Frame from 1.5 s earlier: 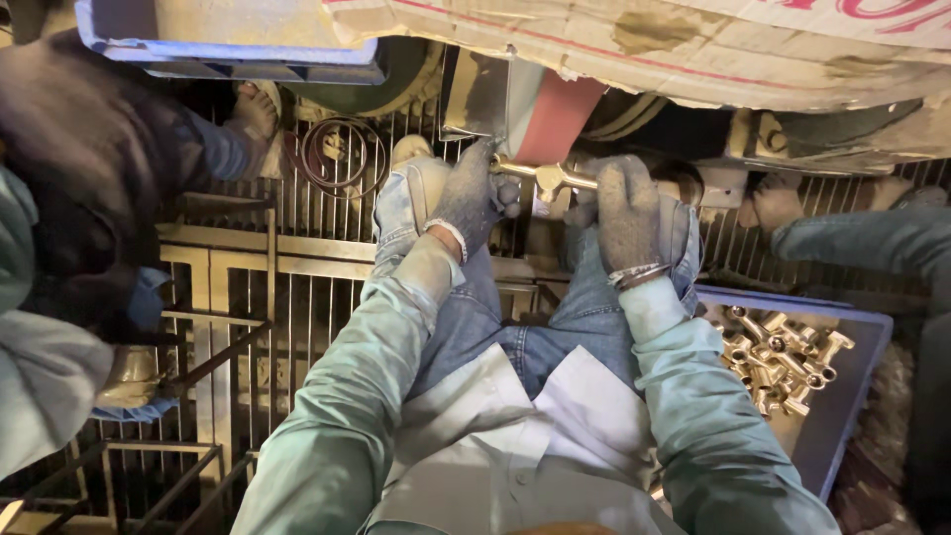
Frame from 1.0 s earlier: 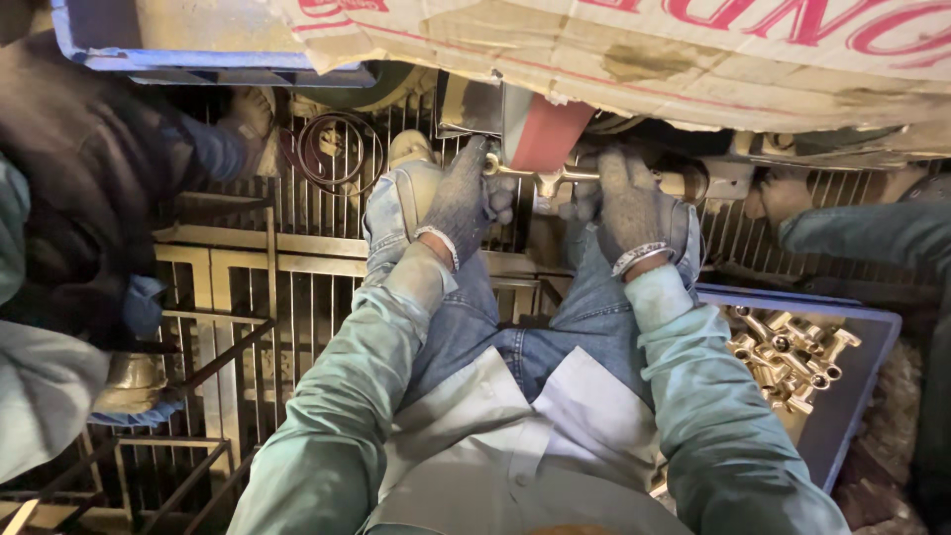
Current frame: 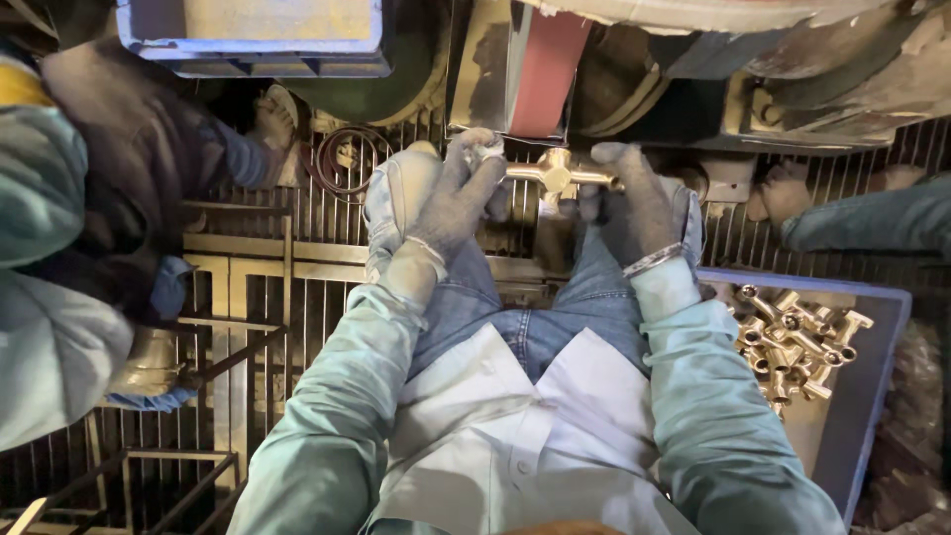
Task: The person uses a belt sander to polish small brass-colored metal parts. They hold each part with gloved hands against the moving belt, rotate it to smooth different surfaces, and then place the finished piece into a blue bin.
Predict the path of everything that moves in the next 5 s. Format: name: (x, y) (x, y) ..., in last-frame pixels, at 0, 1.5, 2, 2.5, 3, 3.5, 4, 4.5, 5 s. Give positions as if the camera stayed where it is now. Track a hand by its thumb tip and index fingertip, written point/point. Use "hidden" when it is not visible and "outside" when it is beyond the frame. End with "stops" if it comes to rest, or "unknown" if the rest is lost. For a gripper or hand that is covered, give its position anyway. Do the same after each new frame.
brass cross-shaped tap body: (556, 175) (497, 144) (495, 143) (496, 147) (561, 177) (560, 164) (543, 160) (549, 161) (558, 189)
left hand: (500, 162)/(494, 137) (452, 125)/(447, 127) (448, 110)/(456, 141) (425, 114)/(450, 132) (503, 167)/(515, 165) (538, 162)/(535, 162) (531, 157)/(530, 164) (535, 162)/(529, 169) (545, 189)/(542, 174)
right hand: (634, 148)/(598, 154) (548, 176)/(532, 153) (556, 137)/(547, 153) (561, 140)/(551, 141) (546, 204)/(569, 134) (544, 190)/(564, 144) (544, 155)/(547, 132) (563, 176)/(554, 159) (575, 162)/(549, 177)

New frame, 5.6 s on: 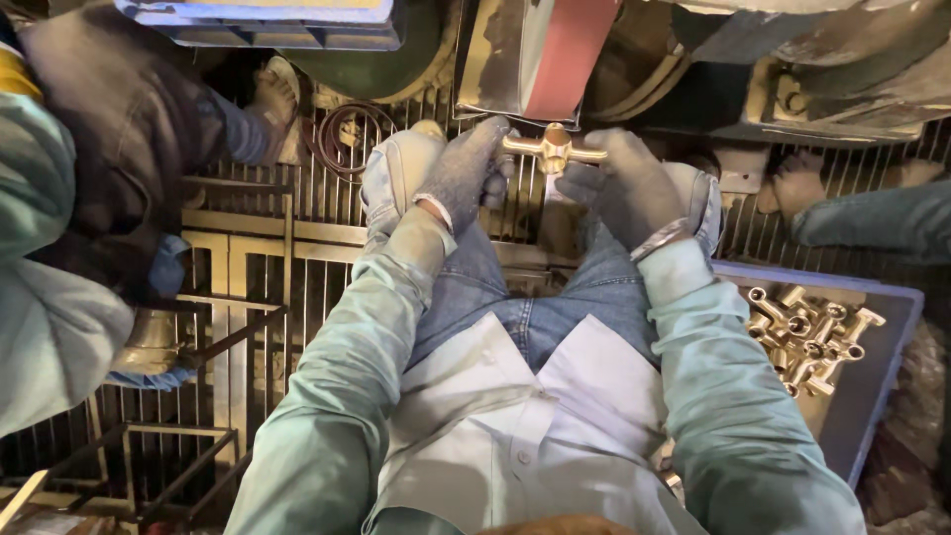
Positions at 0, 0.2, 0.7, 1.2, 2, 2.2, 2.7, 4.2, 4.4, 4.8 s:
brass cross-shaped tap body: (556, 149) (549, 145) (539, 140) (537, 140) (542, 138) (534, 153) (447, 127) hidden hidden hidden
brass cross-shaped tap body: hidden hidden hidden hidden hidden hidden hidden (796, 361) (789, 360) (824, 364)
left hand: (501, 118)/(511, 142) (492, 102)/(499, 142) (489, 97)/(495, 127) (486, 103)/(496, 128) (484, 96)/(499, 125) (480, 110)/(492, 112) (384, 82)/(378, 75) (495, 148)/(511, 151) stops
right hand: (617, 129)/(591, 140) (588, 138)/(586, 146) (570, 117)/(573, 129) (573, 120)/(577, 135) (582, 126)/(577, 129) (567, 183)/(571, 162) (534, 204)/(536, 174) (775, 350)/(800, 362) (759, 336)/(792, 355) (804, 340)/(790, 346)

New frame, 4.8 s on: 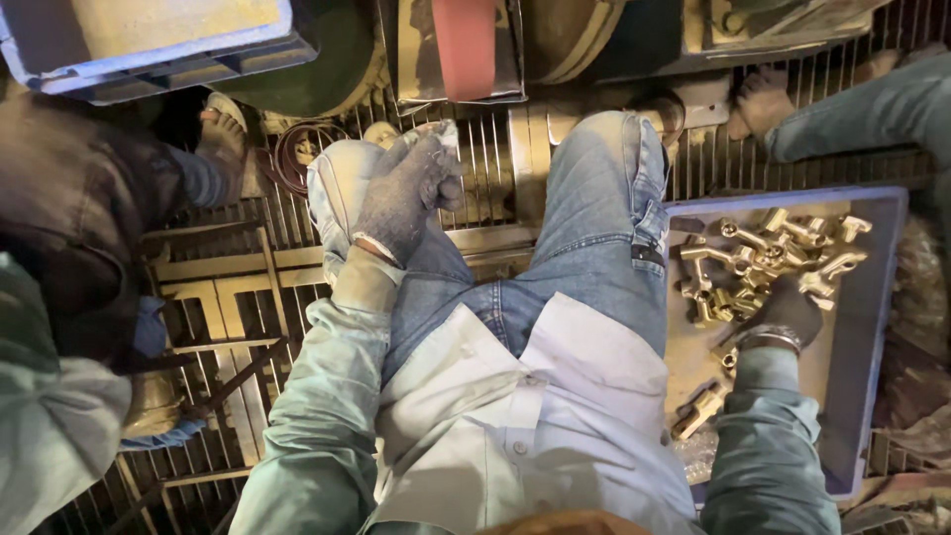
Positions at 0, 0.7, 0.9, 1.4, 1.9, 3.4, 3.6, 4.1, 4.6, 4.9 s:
brass cross-shaped tap body: (816, 281) (481, 195) (489, 132) (497, 111) (497, 116) (444, 119) stops
left hand: (427, 137)/(446, 138) (419, 152)/(439, 169) (432, 115)/(437, 129) (420, 88)/(441, 102) (444, 101)/(468, 107) (387, 122)/(399, 120) (388, 123)/(392, 113) (400, 126)/(396, 120) (409, 126)/(400, 120) (409, 123)/(404, 121)
right hand: (791, 261)/(780, 270) (527, 184)/(512, 206) (569, 108)/(540, 118) (564, 97)/(547, 95) (548, 103)/(553, 99) (511, 94)/(494, 104) (508, 85)/(490, 95) (501, 73)/(473, 97) (481, 94)/(458, 94) (493, 74)/(464, 100)

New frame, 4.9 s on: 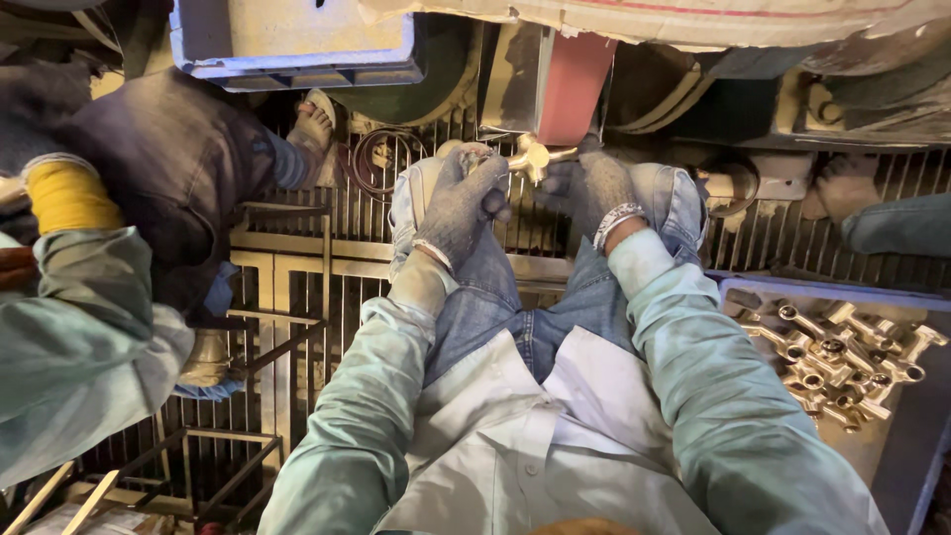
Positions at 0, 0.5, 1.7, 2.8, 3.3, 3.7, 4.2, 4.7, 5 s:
brass cross-shaped tap body: (533, 158) (536, 160) (534, 161) (535, 162) (535, 162) (533, 163) (536, 162) (557, 192) (574, 187)
left hand: (499, 161)/(493, 157) (498, 161)/(499, 159) (494, 159)/(495, 159) (491, 159)/(495, 159) (489, 159)/(493, 157) (482, 163)/(484, 158) (489, 158)/(491, 153) (500, 198)/(512, 182) (504, 142)/(527, 158)
right hand: (584, 127)/(550, 144) (588, 118)/(554, 150) (590, 126)/(564, 149) (590, 130)/(571, 156) (589, 130)/(574, 151) (590, 141)/(569, 147) (589, 132)/(565, 147) (621, 171)/(596, 179) (636, 187)/(624, 182)

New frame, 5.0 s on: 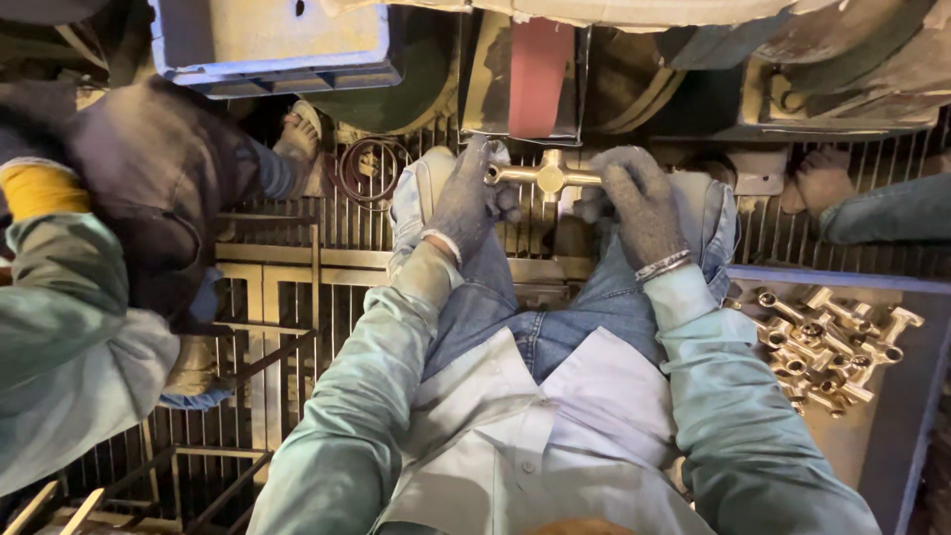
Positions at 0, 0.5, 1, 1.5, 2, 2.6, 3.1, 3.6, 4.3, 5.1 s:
brass cross-shaped tap body: (550, 177) (552, 152) (558, 158) (556, 157) (561, 163) (516, 163) (510, 153) (503, 149) stops
left hand: (480, 136)/(504, 152) (481, 116)/(511, 135) (485, 119)/(510, 145) (486, 118)/(513, 145) (511, 141)/(515, 151) (464, 160)/(467, 160) (463, 146)/(462, 142) (455, 127)/(458, 135) (456, 111)/(465, 142) (435, 119)/(455, 121)
right hand: (608, 173)/(597, 170) (606, 148)/(591, 150) (609, 128)/(596, 136) (605, 104)/(606, 138) (619, 146)/(596, 150) (579, 130)/(552, 152) (568, 112)/(536, 138) (568, 120)/(539, 141) (562, 139)/(549, 146) (565, 138)/(552, 154)

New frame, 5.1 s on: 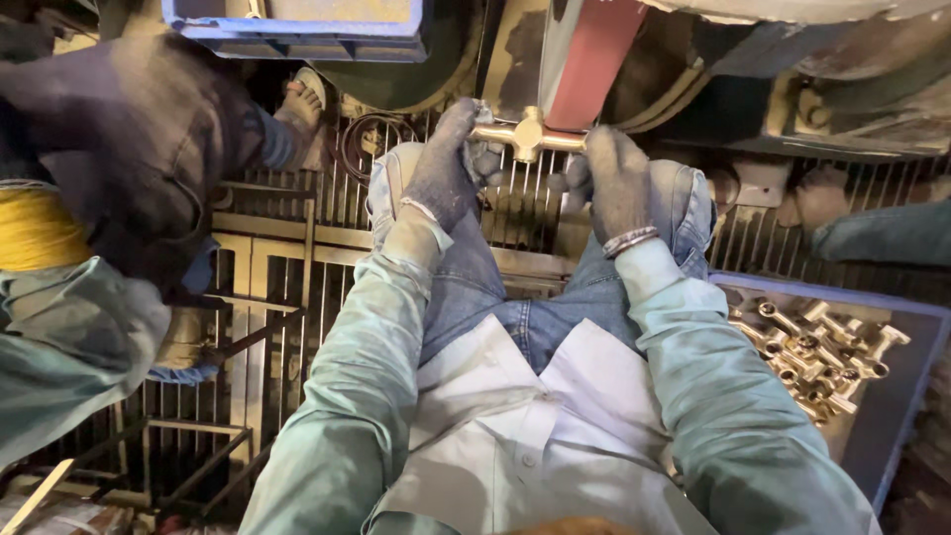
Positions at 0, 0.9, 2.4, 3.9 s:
brass cross-shaped tap body: (528, 137) (588, 195) (580, 154) (577, 164)
left hand: (464, 101)/(483, 105) (482, 150)/(496, 170) (515, 108)/(533, 137) (522, 170)/(511, 123)
right hand: (597, 134)/(579, 149) (547, 222)/(549, 209) (639, 137)/(626, 146) (655, 155)/(628, 148)

